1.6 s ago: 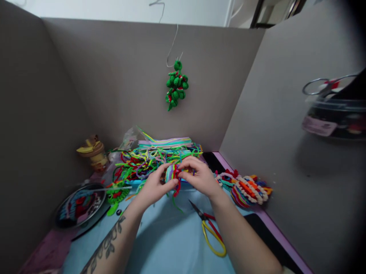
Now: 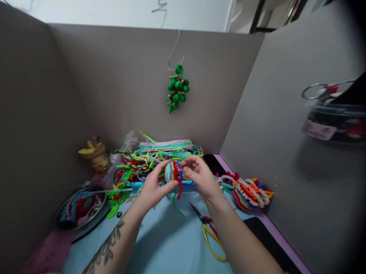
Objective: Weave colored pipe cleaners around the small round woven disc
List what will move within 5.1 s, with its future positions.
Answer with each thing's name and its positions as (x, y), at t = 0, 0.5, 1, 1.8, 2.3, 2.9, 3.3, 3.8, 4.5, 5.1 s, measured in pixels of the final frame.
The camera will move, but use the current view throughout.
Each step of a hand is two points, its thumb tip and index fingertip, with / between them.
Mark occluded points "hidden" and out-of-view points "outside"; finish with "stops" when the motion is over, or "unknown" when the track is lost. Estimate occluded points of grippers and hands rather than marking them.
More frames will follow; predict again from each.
left hand: (178, 181)/(172, 162) (179, 182)/(174, 163) (178, 181)/(172, 162) (173, 176)/(171, 161) (178, 182)/(173, 162) (177, 178)/(168, 159) (174, 175)/(167, 160) (179, 184)/(177, 165) stops
right hand: (182, 168)/(187, 161) (178, 171)/(184, 161) (178, 170)/(181, 160) (180, 174)/(175, 176) (182, 165)/(182, 162) (178, 169)/(180, 175) (175, 178)/(174, 179) (181, 170)/(181, 172) (192, 168)/(181, 162) (188, 172)/(179, 172)

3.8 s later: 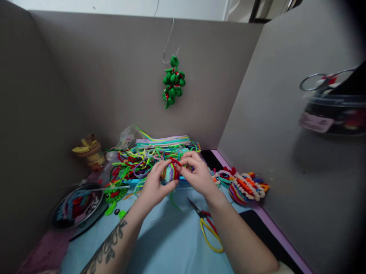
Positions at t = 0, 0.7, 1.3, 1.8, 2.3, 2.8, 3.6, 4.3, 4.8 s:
right hand: (177, 166)/(177, 168) (188, 164)/(177, 158) (184, 168)/(175, 168) (184, 168)/(176, 170) (185, 167)/(177, 168) (184, 166)/(173, 158) (177, 168)/(176, 172) (180, 169)/(177, 169) (177, 177)/(176, 177)

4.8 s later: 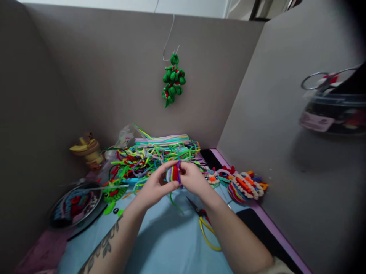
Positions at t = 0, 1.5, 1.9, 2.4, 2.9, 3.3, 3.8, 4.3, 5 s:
multicolored woven pipe cleaner disc: (173, 174) (169, 171) (167, 169) (168, 170) (171, 168) (171, 171) (169, 171) (168, 170) (166, 167)
left hand: (179, 183)/(178, 163) (172, 179)/(171, 160) (171, 176)/(169, 158) (174, 173)/(172, 161) (173, 170)/(171, 160) (172, 170)/(172, 161) (172, 170)/(172, 160) (170, 171)/(170, 159) (170, 170)/(167, 157)
right hand: (177, 176)/(176, 177) (172, 174)/(178, 176) (172, 178)/(175, 175) (170, 181)/(172, 178) (170, 181)/(175, 178) (174, 183)/(176, 178) (171, 185)/(175, 180) (173, 175)/(175, 175) (170, 175)/(175, 174)

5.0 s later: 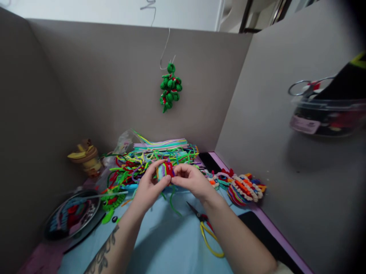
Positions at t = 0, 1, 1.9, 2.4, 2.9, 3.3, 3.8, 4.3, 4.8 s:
multicolored woven pipe cleaner disc: (165, 171) (163, 171) (166, 172) (169, 176) (171, 178) (169, 175) (175, 184) (169, 171) (166, 171)
left hand: (169, 175)/(166, 161) (168, 175)/(163, 160) (169, 175)/(166, 162) (174, 180)/(171, 165) (177, 184)/(175, 167) (173, 181)/(171, 164) (177, 190)/(179, 176) (173, 181)/(167, 161) (168, 176)/(166, 162)
right hand: (170, 180)/(174, 179) (176, 174)/(174, 175) (176, 178)/(175, 181) (177, 173)/(174, 172) (178, 178)/(178, 180) (177, 171)/(175, 172) (182, 169)/(180, 175) (174, 175)/(176, 175) (171, 178)/(176, 181)

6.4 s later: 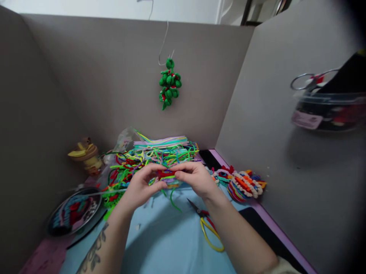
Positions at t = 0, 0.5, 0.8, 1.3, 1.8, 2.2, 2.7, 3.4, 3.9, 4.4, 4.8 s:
multicolored woven pipe cleaner disc: (169, 178) (169, 178) (170, 178) (169, 179) (169, 179) (169, 175) (173, 166) (170, 167) (170, 166) (168, 167) (171, 165)
left hand: (167, 183)/(166, 170) (165, 179)/(165, 169) (161, 174)/(164, 175) (164, 173)/(162, 176) (164, 175)/(163, 176) (162, 171)/(163, 173) (161, 170)/(163, 166) (159, 166)/(156, 167) (164, 172)/(164, 172) (164, 171)/(163, 175) (166, 171)/(164, 169)
right hand: (173, 175)/(171, 170) (174, 175)/(172, 172) (173, 174)/(172, 172) (173, 177)/(172, 174) (173, 178)/(169, 177) (171, 178)/(164, 179) (172, 181)/(161, 180) (172, 184)/(160, 184) (172, 176)/(168, 177) stops

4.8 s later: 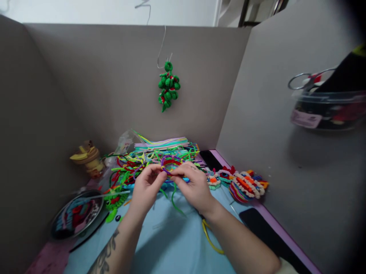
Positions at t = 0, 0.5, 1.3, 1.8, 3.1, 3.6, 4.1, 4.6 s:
multicolored woven pipe cleaner disc: (171, 167) (169, 170) (168, 175) (169, 176) (169, 167) (164, 172) stops
left hand: (166, 172)/(164, 171) (160, 172)/(161, 173) (158, 171)/(159, 177) (165, 174)/(155, 172) (163, 169)/(160, 158) (164, 168)/(164, 162) (168, 178)/(160, 154) (168, 179)/(165, 161)
right hand: (172, 175)/(170, 177) (174, 175)/(172, 176) (174, 175)/(177, 173) (173, 176)/(174, 174) (173, 174)/(173, 158) (171, 172)/(169, 169) (168, 178)/(172, 179) (171, 172)/(173, 171)

